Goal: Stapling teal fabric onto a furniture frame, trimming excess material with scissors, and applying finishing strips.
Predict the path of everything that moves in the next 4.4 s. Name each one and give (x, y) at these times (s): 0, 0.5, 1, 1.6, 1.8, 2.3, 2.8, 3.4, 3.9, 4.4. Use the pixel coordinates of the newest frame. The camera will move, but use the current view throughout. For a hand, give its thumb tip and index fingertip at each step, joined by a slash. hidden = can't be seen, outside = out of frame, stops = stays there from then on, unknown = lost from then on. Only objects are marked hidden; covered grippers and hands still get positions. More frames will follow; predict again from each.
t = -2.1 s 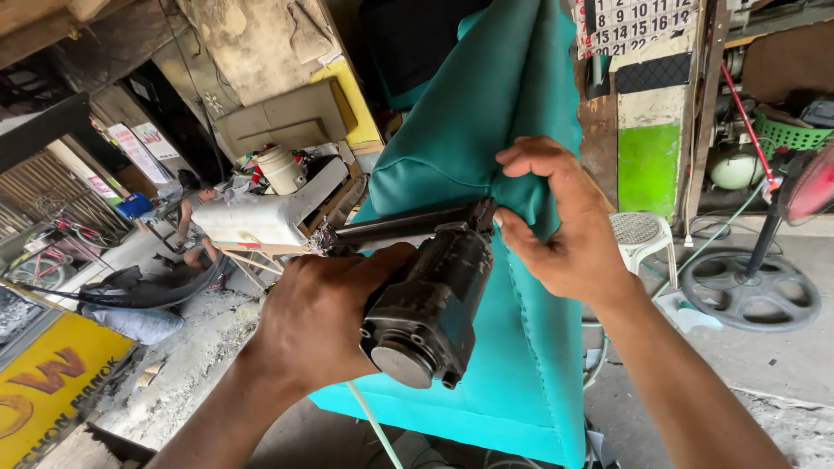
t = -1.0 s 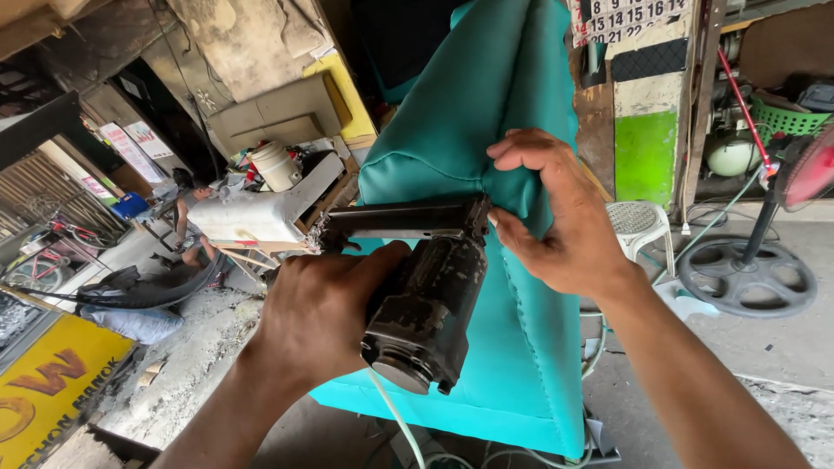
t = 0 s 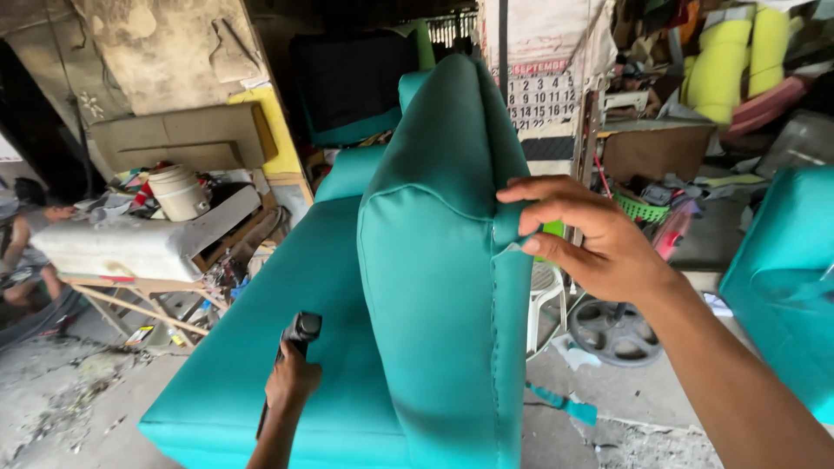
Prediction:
black pneumatic staple gun: (294, 345) (304, 366) (319, 373) stops
left hand: (306, 370)/(289, 346) (335, 368)/(313, 351) (468, 314)/(473, 307) (532, 257)/(519, 245) (536, 253)/(523, 253) (535, 247)/(531, 251) (530, 263)/(527, 265) (526, 244)/(539, 226) (535, 247)/(528, 239) (534, 245)/(520, 238)
right hand: (526, 243)/(519, 233) (534, 241)/(531, 223) (543, 245)/(538, 229) (549, 236)/(553, 207) (549, 236)/(557, 213) (548, 234)/(549, 224) (546, 236)/(538, 224) (549, 226)/(535, 220) (551, 228)/(532, 225) (555, 229)/(532, 228)

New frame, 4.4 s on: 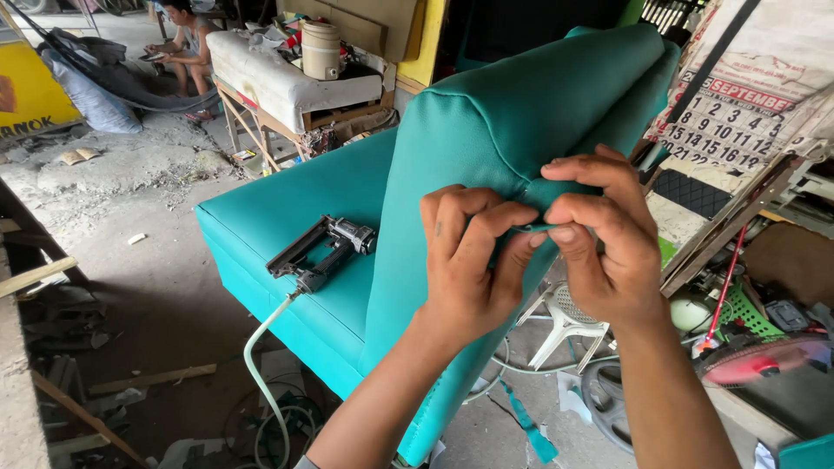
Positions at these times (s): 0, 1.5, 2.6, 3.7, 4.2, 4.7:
left hand: (537, 229)/(529, 214) (517, 228)/(517, 226) (523, 230)/(516, 221) (510, 229)/(517, 227) (510, 222)/(508, 231) (520, 215)/(519, 177)
right hand: (570, 226)/(553, 215) (559, 220)/(568, 212) (557, 231)/(551, 217) (554, 225)/(551, 208) (544, 215)/(549, 200) (540, 216)/(567, 177)

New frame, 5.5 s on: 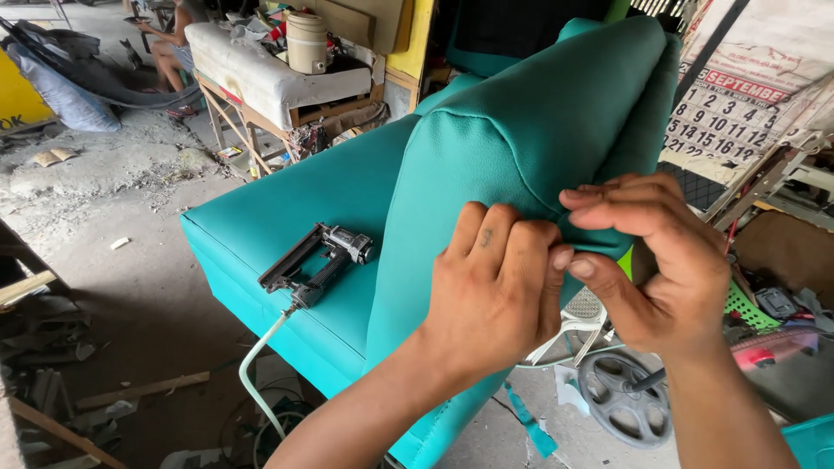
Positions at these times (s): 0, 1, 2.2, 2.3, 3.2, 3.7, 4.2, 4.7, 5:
black pneumatic staple gun: (315, 262) (315, 262) (312, 254) (310, 252) (413, 310) (428, 301) (432, 298) (435, 290) (442, 290)
left hand: (557, 246)/(543, 252) (529, 230)/(527, 230) (340, 293)/(321, 250) (328, 282)/(321, 241) (331, 298)/(397, 250) (350, 281)/(413, 240) (362, 263)/(411, 236) (362, 264)/(426, 223) (373, 290)/(428, 227)
right hand: (577, 253)/(580, 219) (580, 233)/(597, 217) (549, 238)/(571, 210) (548, 234)/(571, 209) (557, 235)/(583, 222) (551, 234)/(579, 225) (561, 229)/(583, 224) (577, 232)/(593, 229) (577, 231)/(589, 232)

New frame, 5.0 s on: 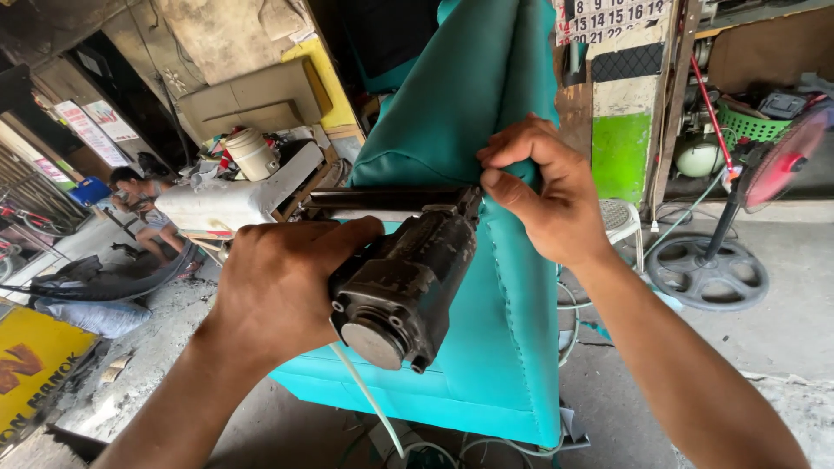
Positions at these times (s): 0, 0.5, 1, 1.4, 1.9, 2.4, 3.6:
black pneumatic staple gun: (401, 261) (395, 296) (407, 291) (416, 282) (417, 304) (427, 292) (298, 275)
left hand: (376, 291)/(385, 231) (358, 305)/(376, 261) (371, 300)/(386, 259) (368, 289)/(386, 260) (390, 303)/(395, 273) (382, 298)/(394, 270) (318, 307)/(300, 274)
right hand: (485, 172)/(492, 167) (491, 214)/(485, 163) (488, 209)/(486, 162) (485, 206)/(484, 163) (497, 199)/(489, 162) (497, 197)/(488, 162) (499, 192)/(488, 158)

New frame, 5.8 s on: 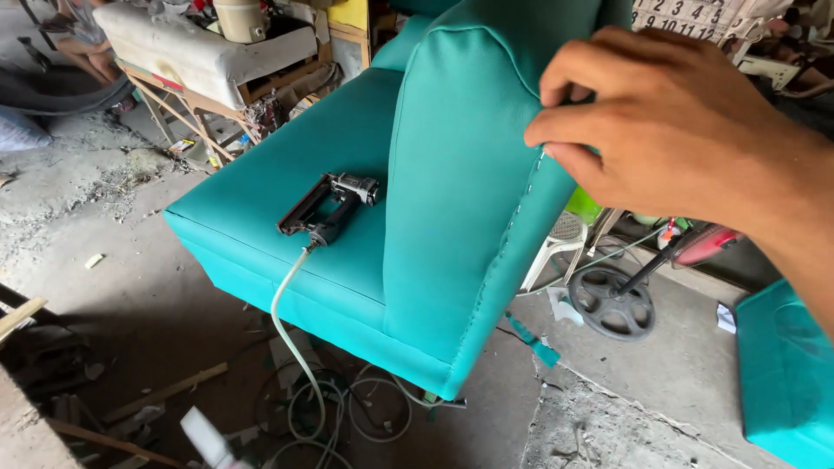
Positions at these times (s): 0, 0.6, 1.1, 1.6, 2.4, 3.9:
large steel scissors with pinkish handles: hidden (479, 220) (489, 211) (493, 214) (488, 211) (343, 185)
right hand: (556, 129)/(543, 141) (564, 131)/(546, 142) (560, 125)/(544, 138) (554, 130)/(553, 146) (530, 115)/(529, 103) (682, 270)/(676, 281)

